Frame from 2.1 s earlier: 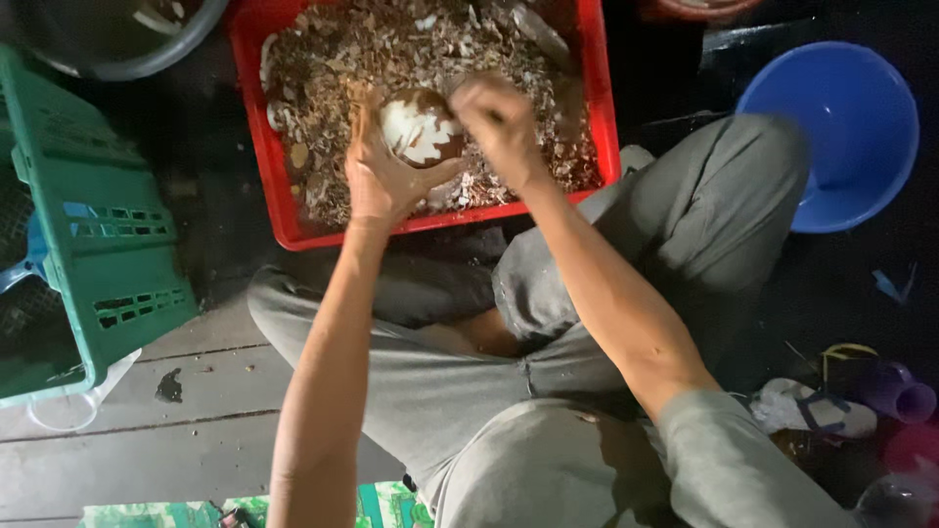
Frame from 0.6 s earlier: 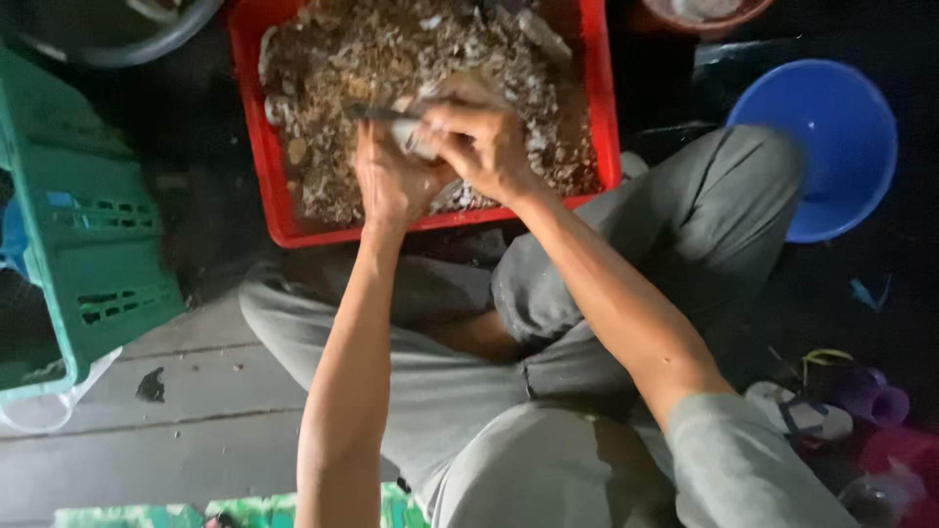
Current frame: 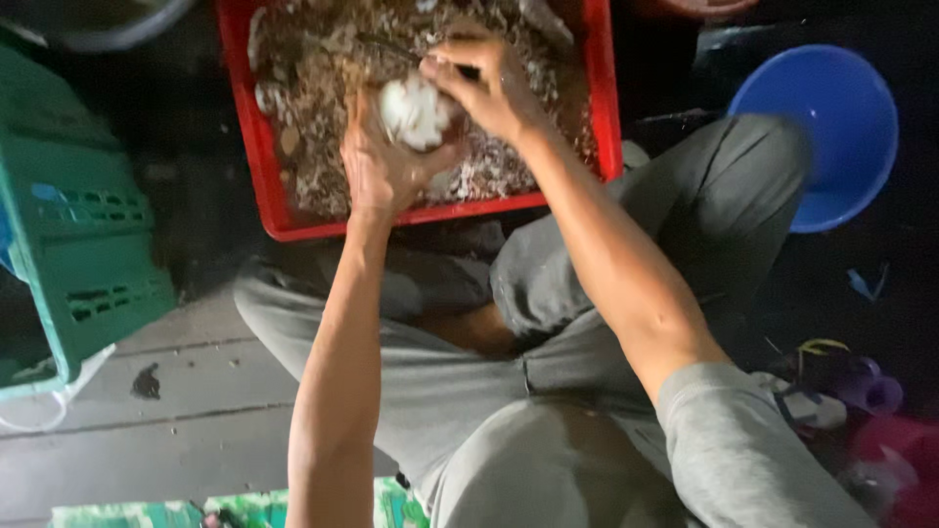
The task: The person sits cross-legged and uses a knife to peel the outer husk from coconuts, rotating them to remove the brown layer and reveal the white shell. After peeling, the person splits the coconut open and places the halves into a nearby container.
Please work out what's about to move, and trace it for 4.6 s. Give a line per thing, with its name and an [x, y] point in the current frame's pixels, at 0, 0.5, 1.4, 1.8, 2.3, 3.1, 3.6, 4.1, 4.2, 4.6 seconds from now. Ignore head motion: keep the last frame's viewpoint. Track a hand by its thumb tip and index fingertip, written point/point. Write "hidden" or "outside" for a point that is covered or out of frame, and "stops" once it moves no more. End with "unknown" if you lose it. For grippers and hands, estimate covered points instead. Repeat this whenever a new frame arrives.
dark-bladed knife: [403, 56] [400, 61] [371, 116] [436, 92] [381, 68] [401, 69] [428, 96] [431, 79] [432, 78] [400, 92]
left hand: [461, 148]/[387, 88] [459, 151]/[378, 86] [444, 143]/[367, 75] [451, 148]/[360, 71] [445, 151]/[371, 73] [447, 153]/[373, 79] [437, 165]/[353, 91] [445, 173]/[356, 72] [445, 164]/[359, 74] [452, 149]/[362, 81]
right hand: [418, 89]/[424, 89] [422, 93]/[419, 86] [422, 109]/[425, 110] [443, 99]/[437, 91] [411, 101]/[412, 95] [423, 109]/[422, 105] [439, 107]/[438, 88] [450, 103]/[441, 93] [452, 102]/[442, 93] [406, 113]/[412, 119]

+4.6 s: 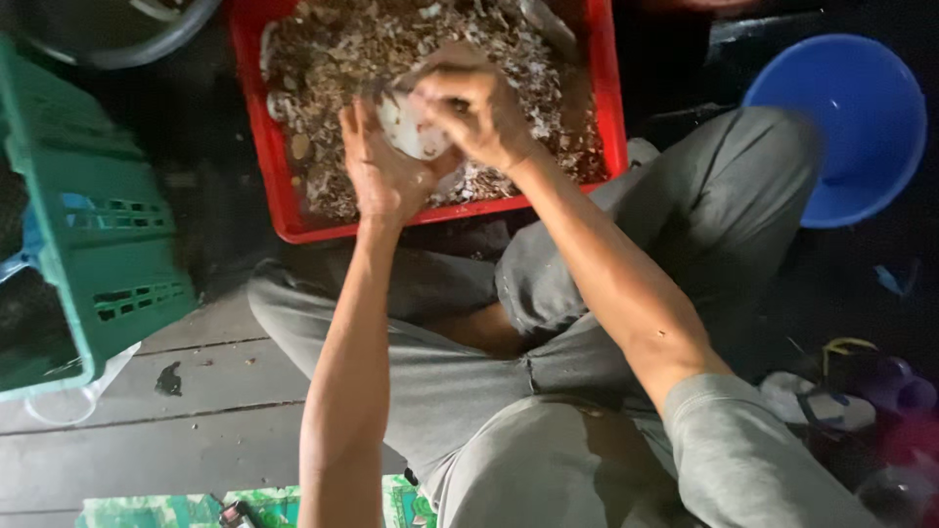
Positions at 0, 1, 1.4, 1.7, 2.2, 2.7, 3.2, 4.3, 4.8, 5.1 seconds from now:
partly peeled coconut: [411, 126] [413, 137] [403, 140] [411, 126] [387, 103] [415, 140] [413, 134] [401, 128] stops
dark-bladed knife: [399, 92] [435, 81] [406, 113] [437, 85] [361, 129] [434, 91] [379, 75] [365, 87] [395, 78] [393, 94]
left hand: [453, 148]/[362, 83] [448, 170]/[368, 97] [447, 163]/[360, 95] [448, 158]/[355, 90] [423, 142]/[357, 93] [442, 173]/[363, 80] [445, 156]/[368, 82] [446, 148]/[368, 76] [452, 162]/[370, 85] [451, 148]/[380, 82]
right hand: [406, 114]/[412, 119] [448, 116]/[444, 110] [441, 126]/[435, 114] [453, 114]/[444, 112] [408, 123]/[415, 124] [450, 105]/[443, 91] [398, 101]/[399, 93] [402, 98]/[409, 95] [421, 101]/[423, 103] [433, 111]/[429, 98]

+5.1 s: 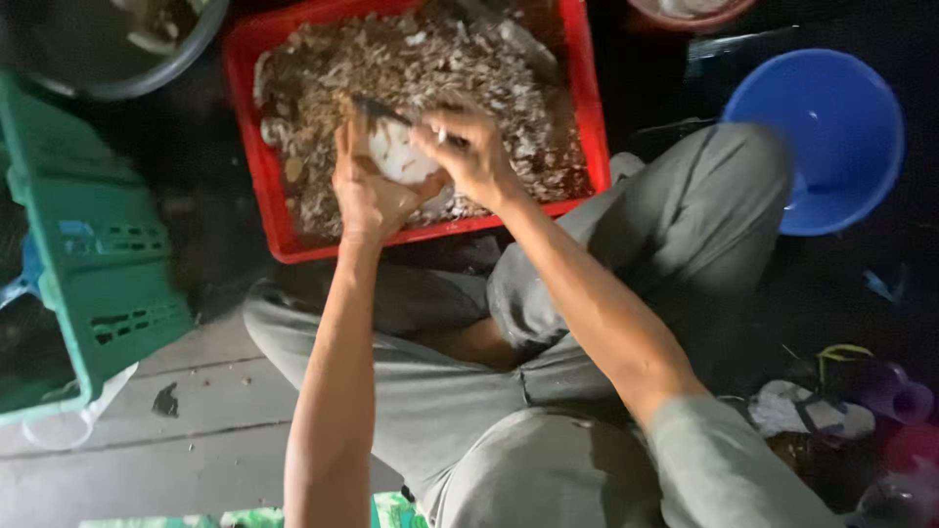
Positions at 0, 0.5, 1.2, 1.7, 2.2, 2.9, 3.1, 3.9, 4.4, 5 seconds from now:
partly peeled coconut: [402, 150] [402, 134] [415, 154] [412, 126] [405, 127] [409, 150] [396, 127] [410, 147] [387, 140] [412, 147]
dark-bladed knife: [389, 114] [424, 104] [392, 101] [425, 79] [419, 95] [455, 83] [375, 146] [430, 102] [338, 143] hidden
left hand: [446, 165]/[376, 103] [445, 156]/[359, 90] [446, 174]/[374, 100] [443, 171]/[363, 93] [433, 165]/[367, 109] [450, 184]/[364, 96] [442, 170]/[356, 103] [440, 189]/[366, 84] [439, 167]/[374, 102] [450, 161]/[369, 96]
right hand: [427, 130]/[423, 118] [440, 136]/[433, 123] [406, 127]/[404, 112] [442, 125]/[435, 117] [430, 126]/[427, 118] [470, 107]/[465, 95] [432, 138]/[429, 136] [452, 120]/[444, 113] [384, 123]/[387, 115] [414, 133]/[415, 129]

